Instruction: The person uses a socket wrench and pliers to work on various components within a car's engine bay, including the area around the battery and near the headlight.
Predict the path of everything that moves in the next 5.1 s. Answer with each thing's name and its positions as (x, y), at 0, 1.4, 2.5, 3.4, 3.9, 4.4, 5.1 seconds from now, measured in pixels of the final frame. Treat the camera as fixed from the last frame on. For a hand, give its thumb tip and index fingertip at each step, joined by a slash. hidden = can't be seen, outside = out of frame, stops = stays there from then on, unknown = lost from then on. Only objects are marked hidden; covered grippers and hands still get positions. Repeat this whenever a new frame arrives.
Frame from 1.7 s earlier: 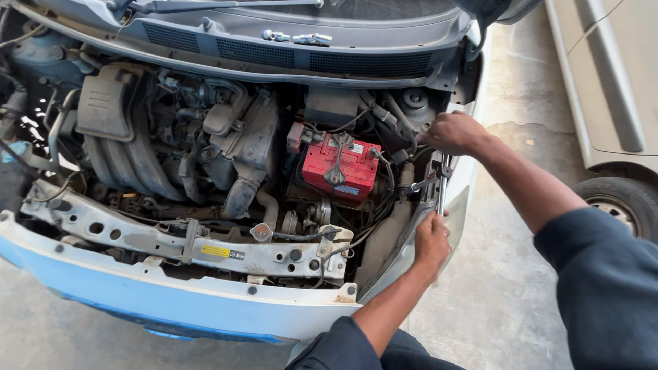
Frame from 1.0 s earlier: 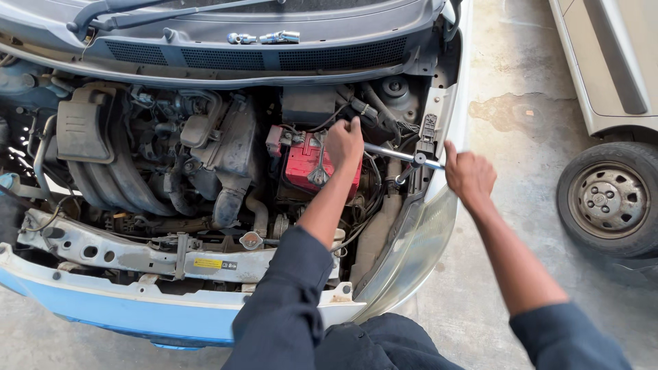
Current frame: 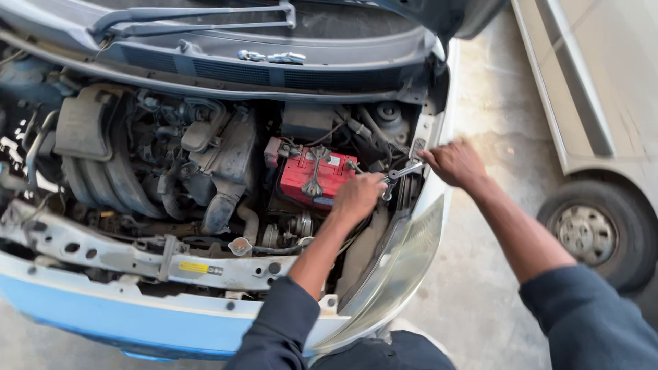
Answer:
chrome sliding T-handle socket wrench: (394, 175) (412, 174) (413, 179) (402, 198) (416, 187) (407, 192) (427, 196)
left hand: (385, 184)/(381, 178) (389, 176)/(367, 191) (408, 212)/(401, 210) (423, 174)/(403, 164) (403, 208)/(392, 208) (417, 159)/(415, 164) (412, 214)/(396, 222)
right hand: (424, 152)/(436, 157) (428, 154)/(446, 175) (439, 151)/(443, 136) (393, 229)/(389, 226) (420, 155)/(437, 162) (395, 231)/(394, 237) (438, 168)/(444, 176)

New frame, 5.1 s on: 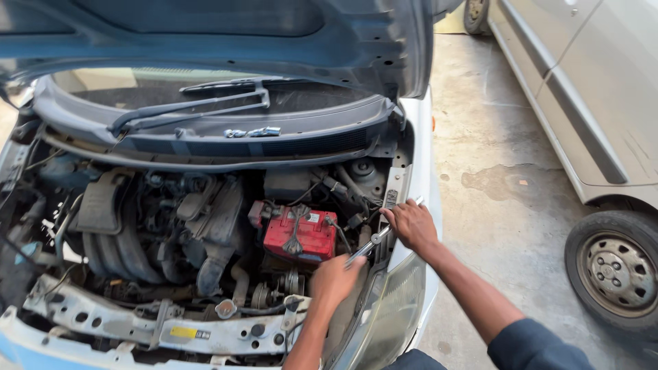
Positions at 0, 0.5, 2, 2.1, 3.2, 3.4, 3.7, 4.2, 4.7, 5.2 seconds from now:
chrome sliding T-handle socket wrench: (376, 238) (351, 252) (357, 247) (379, 241) (376, 224) (372, 239) (353, 248) (361, 247) (364, 318) outside
left hand: (361, 258)/(351, 268) (347, 184)/(343, 191) (371, 195)/(374, 215) (382, 200)/(377, 215) (314, 188)/(313, 201) (328, 176)/(329, 190) (319, 196)/(332, 204) (382, 186)/(380, 201) (305, 269)/(323, 291) outside
right hand: (380, 211)/(393, 217) (350, 292)/(354, 295) (344, 288)/(344, 295) (383, 247)/(382, 245) (422, 234)/(427, 250) (402, 282)/(408, 291) (382, 286)/(388, 299) (343, 299)/(344, 311) (367, 323)/(351, 297) (357, 244)/(358, 246)

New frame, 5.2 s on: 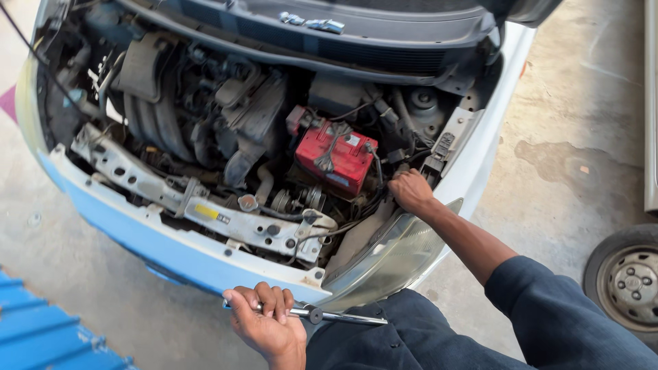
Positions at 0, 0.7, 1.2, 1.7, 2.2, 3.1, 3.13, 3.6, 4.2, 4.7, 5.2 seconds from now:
chrome sliding T-handle socket wrench: (315, 314) (281, 345) outside outside (38, 281) (44, 126) (45, 125) (42, 124) (43, 130) (32, 128) (43, 132)
left hand: (223, 294)/(254, 304) (181, 345)/(217, 345) outside outside (4, 305)/(24, 291) outside outside outside (42, 145)/(48, 124) (61, 140)/(69, 132) (71, 145)/(68, 135)
right hand: (397, 190)/(398, 192) (306, 327)/(289, 308) outside outside/(108, 363) (18, 292)/(27, 285) (36, 131)/(47, 129) (37, 130)/(48, 129) (34, 129)/(44, 128) (35, 116)/(51, 126) outside (12, 109)/(24, 119)

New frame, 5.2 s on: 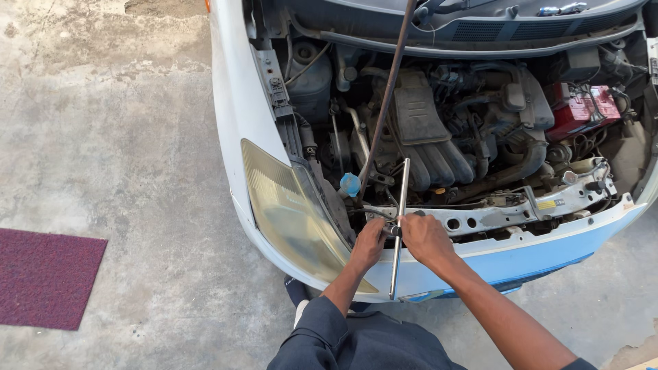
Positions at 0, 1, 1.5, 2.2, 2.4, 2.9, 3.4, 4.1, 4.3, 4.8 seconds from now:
right hand: (400, 218)/(407, 222) (390, 240)/(404, 217) (404, 228)/(405, 201) (396, 247)/(407, 247) (409, 240)/(411, 218) (396, 232)/(411, 203) (389, 243)/(403, 213) (397, 235)/(412, 215) (409, 235)/(382, 211) (410, 225)/(406, 199)

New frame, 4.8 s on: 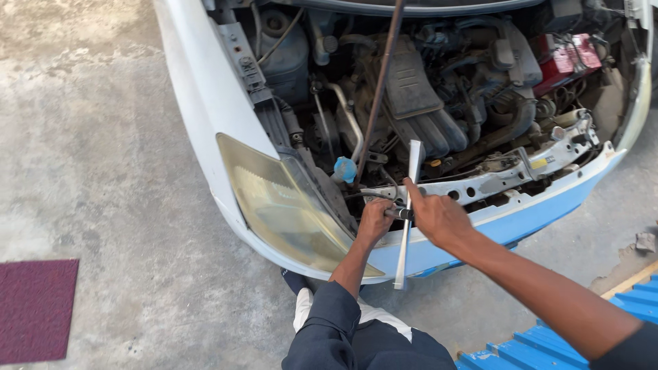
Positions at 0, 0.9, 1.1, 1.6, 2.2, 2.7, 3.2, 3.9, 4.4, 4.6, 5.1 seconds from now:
chrome sliding T-handle socket wrench: (407, 214) (407, 214) (401, 211) (402, 212) (399, 221) (406, 215) (406, 219) (396, 221) (392, 216) (390, 209) (393, 208)
right hand: (418, 208)/(410, 181) (412, 224)/(402, 206) (414, 220)/(410, 190) (404, 225)/(410, 189) (403, 228)/(404, 196) (418, 226)/(404, 208) (413, 225)/(388, 207) (390, 233)/(396, 207) (386, 221)/(397, 209) (385, 214)/(401, 212) (385, 207)/(403, 214)

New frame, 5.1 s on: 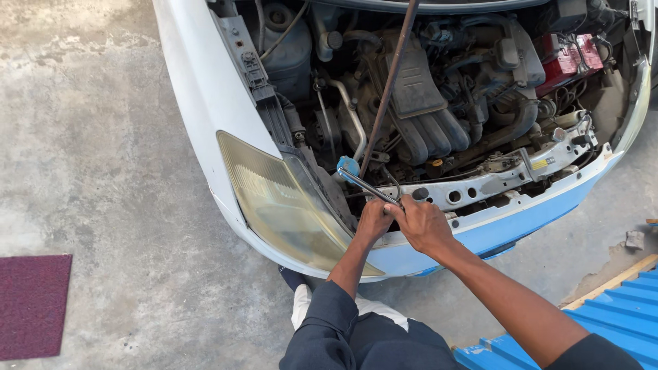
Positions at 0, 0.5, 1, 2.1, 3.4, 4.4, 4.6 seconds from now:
chrome sliding T-handle socket wrench: (396, 207) (399, 211) (393, 222) (386, 232) (409, 204) (396, 191) (385, 193)
left hand: (393, 210)/(393, 206) (337, 170)/(356, 187) (342, 157)/(353, 181) (385, 160)/(395, 175) (408, 218)/(401, 204) (366, 209)/(356, 192) (370, 207)/(366, 190)
right hand: (389, 207)/(406, 213) (400, 224)/(408, 217) (410, 238)/(414, 256) (386, 261)/(375, 272) (404, 211)/(395, 187) (403, 201)/(397, 191) (398, 201)/(392, 191)

